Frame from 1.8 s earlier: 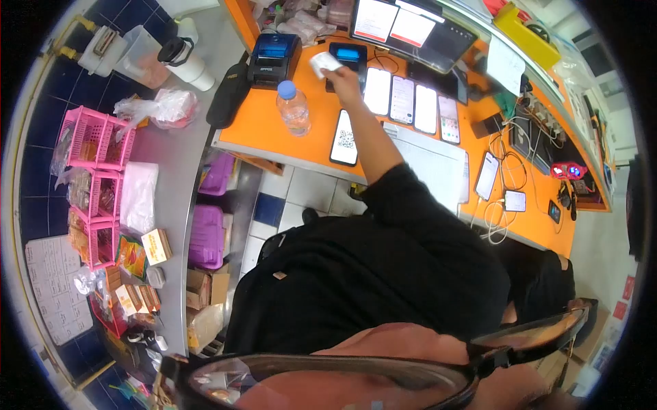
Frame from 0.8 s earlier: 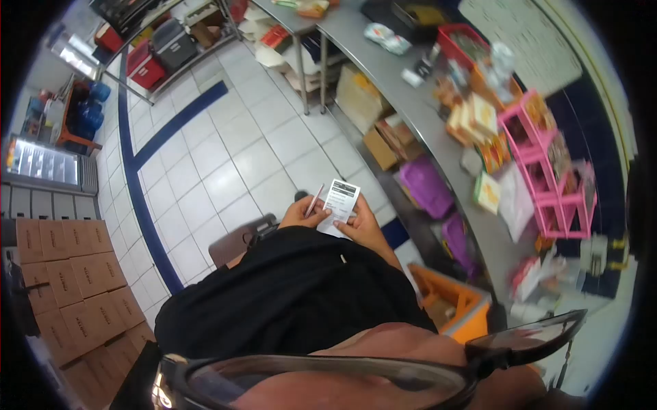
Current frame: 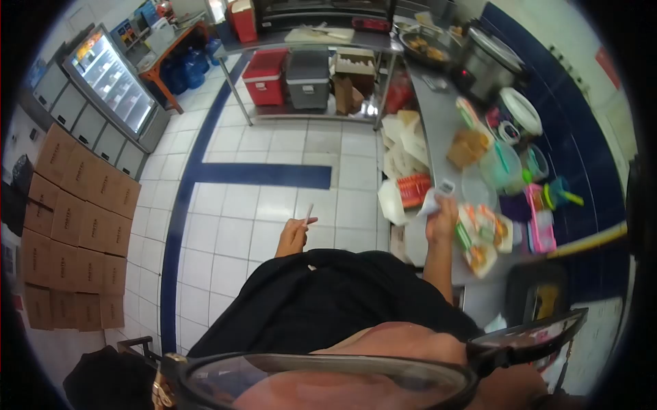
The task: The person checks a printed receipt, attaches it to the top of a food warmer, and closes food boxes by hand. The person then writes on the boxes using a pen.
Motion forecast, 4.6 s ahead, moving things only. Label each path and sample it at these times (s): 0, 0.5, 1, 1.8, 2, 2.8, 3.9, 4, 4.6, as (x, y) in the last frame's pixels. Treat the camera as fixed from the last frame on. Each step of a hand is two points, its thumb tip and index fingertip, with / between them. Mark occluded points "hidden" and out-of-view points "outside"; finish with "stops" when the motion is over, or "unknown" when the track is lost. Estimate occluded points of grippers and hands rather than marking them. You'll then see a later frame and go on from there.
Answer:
white printed receipt: (436, 198) outside outside outside outside outside hidden hidden hidden
thin pale pink pen: (308, 216) (245, 112) (256, 34) (258, 14) (254, 19) (291, 36) (375, 323) (406, 353) (473, 407)
printed cardboard food box: (475, 249) (475, 249) (475, 249) (475, 249) (475, 249) (475, 249) (471, 242) (468, 240) (470, 292)
left hand: (304, 224)/(315, 223) (244, 112)/(237, 110) (255, 37)/(256, 36) (258, 19)/(261, 17) (255, 24)/(257, 22) (288, 47)/(283, 42) (463, 243)/(462, 242) (469, 244)/(466, 244) (453, 300)/(462, 293)
right hand: (438, 198)/(441, 188) outside outside outside outside (286, 29)/(287, 32) (372, 323)/(375, 326) (404, 349)/(406, 350) (466, 400)/(471, 402)

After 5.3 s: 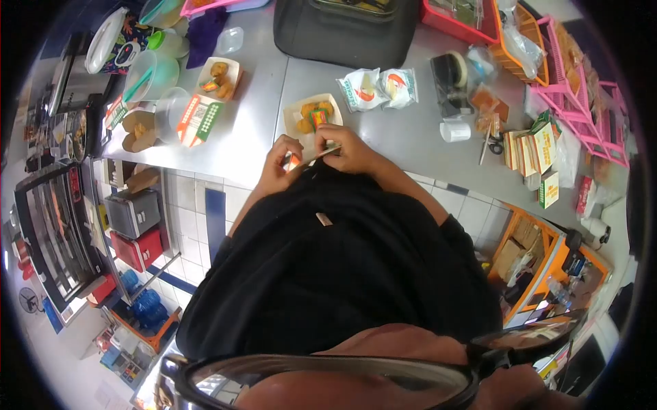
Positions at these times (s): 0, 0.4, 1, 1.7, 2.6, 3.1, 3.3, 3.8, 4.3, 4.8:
thin pale pink pen: (485, 147) (485, 147) (485, 147) (485, 147) (485, 147) (485, 147) (485, 147) (485, 147) (490, 143) (452, 151)
printed cardboard food box: (312, 125) (304, 140) (316, 134) (327, 148) (367, 162) (387, 178) (393, 185) (433, 180) (460, 178) (427, 167)
left hand: (309, 165)/(301, 157) (284, 122)/(291, 131) (291, 103)/(307, 111) (310, 120)/(306, 122) (348, 132)/(349, 127) (367, 147)/(368, 138) (368, 149)/(370, 141) (424, 160)/(421, 137) (421, 182)/(430, 153) (397, 155)/(395, 136)
right hand: (326, 163)/(322, 152) (306, 120)/(326, 123) (327, 106)/(331, 114) (333, 119)/(334, 117) (476, 122)/(468, 119) (403, 170)/(408, 168) (379, 169)/(398, 163) (453, 150)/(458, 152) (482, 154)/(486, 149) (456, 131)/(441, 143)

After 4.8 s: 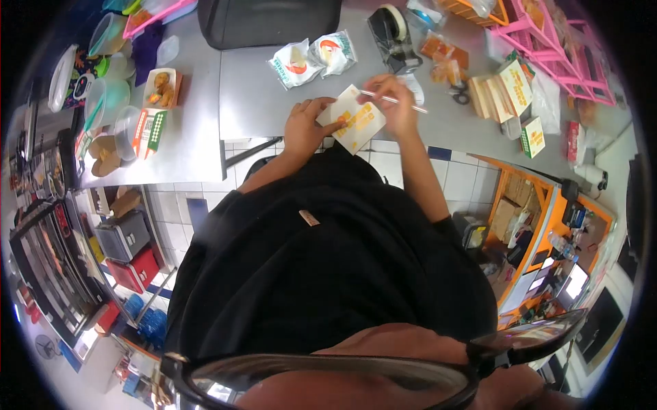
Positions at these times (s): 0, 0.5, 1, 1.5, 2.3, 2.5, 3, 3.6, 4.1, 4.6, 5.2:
thin pale pink pen: (394, 101) (371, 94) (369, 92) (371, 93) (370, 93) (369, 95) (376, 91) stops
right hand: (393, 78)/(380, 96) (340, 89)/(355, 94) (342, 87)/(356, 93) (343, 86)/(357, 93) (346, 82)/(358, 92) (346, 83)/(358, 92) (349, 79)/(362, 91) (351, 81)/(362, 90) (353, 80)/(362, 90) stops

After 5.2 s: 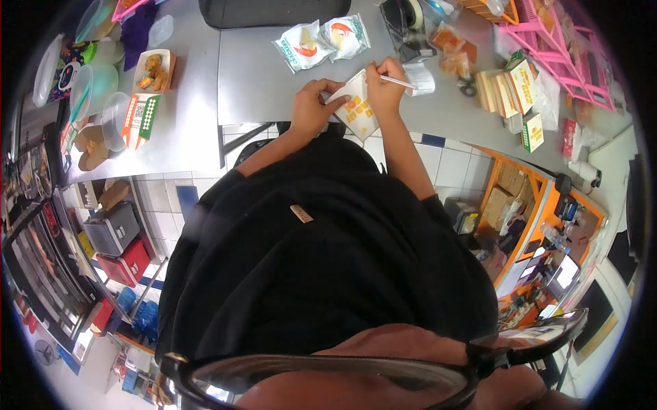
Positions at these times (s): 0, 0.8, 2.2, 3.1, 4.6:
thin pale pink pen: (395, 81) (395, 80) hidden (459, 80) (463, 80)
printed cardboard food box: (356, 106) (357, 106) (549, 145) (541, 131) (541, 131)
printed cardboard food box: (148, 93) (148, 93) (148, 93) (146, 92) (323, 101)
left hand: (347, 99)/(339, 87) (348, 100)/(341, 87) (370, 121)/(373, 90) (130, 121)/(121, 118) (305, 134)/(310, 119)
right hand: (371, 65)/(379, 76) (371, 64)/(379, 74) (547, 149)/(540, 148) (455, 101)/(465, 86) (328, 116)/(329, 121)

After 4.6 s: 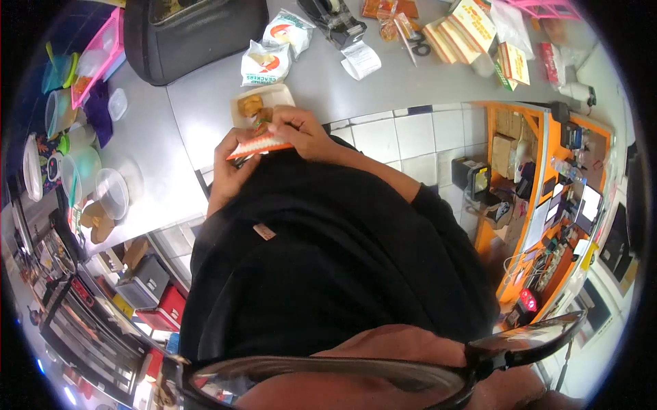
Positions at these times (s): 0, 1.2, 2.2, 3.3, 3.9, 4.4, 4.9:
thin pale pink pen: (404, 43) (404, 43) (404, 43) (430, 82) (422, 107) (411, 107) (407, 107)
left hand: (259, 159)/(258, 144) (229, 139)/(233, 153) (234, 92)/(226, 92) (380, 108)/(371, 84) (380, 114)/(371, 82) (381, 114)/(357, 75) (380, 115)/(354, 75)
right hand: (268, 138)/(274, 140) (258, 117)/(284, 115) (267, 89)/(272, 86) (412, 77)/(415, 75) (403, 102)/(411, 98) (392, 99)/(400, 96) (389, 97)/(396, 95)

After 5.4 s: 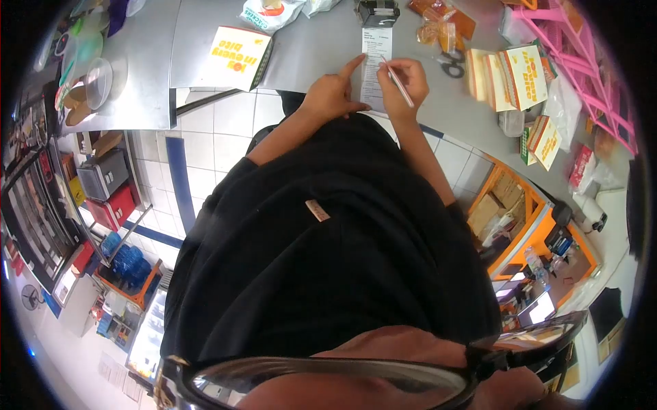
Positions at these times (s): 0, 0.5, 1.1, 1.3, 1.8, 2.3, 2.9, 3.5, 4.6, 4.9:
thin pale pink pen: (397, 82) (411, 94) (395, 86) (418, 82) (318, 76) (252, 48) (291, 84) (342, 112) (341, 49) (337, 53)
printed cardboard food box: (239, 58) (239, 58) (239, 58) (239, 58) (232, 47) (223, 47) (239, 58) (310, 76) stops
left hand: (366, 111)/(362, 59) (365, 109)/(361, 58) (363, 112)/(355, 59) (364, 129)/(348, 65) (230, 59)/(192, 55) (209, 58)/(196, 40) (211, 53)/(232, 41) (303, 64)/(288, 56) (304, 66)/(294, 48) (305, 66)/(293, 48)
right hand: (382, 67)/(391, 64) (396, 75)/(409, 77) (384, 71)/(390, 73) (406, 55)/(413, 55) (307, 55)/(304, 44) (232, 55)/(243, 59) (270, 69)/(273, 79) (346, 68)/(344, 58) (321, 37)/(333, 47) (316, 38)/(326, 49)

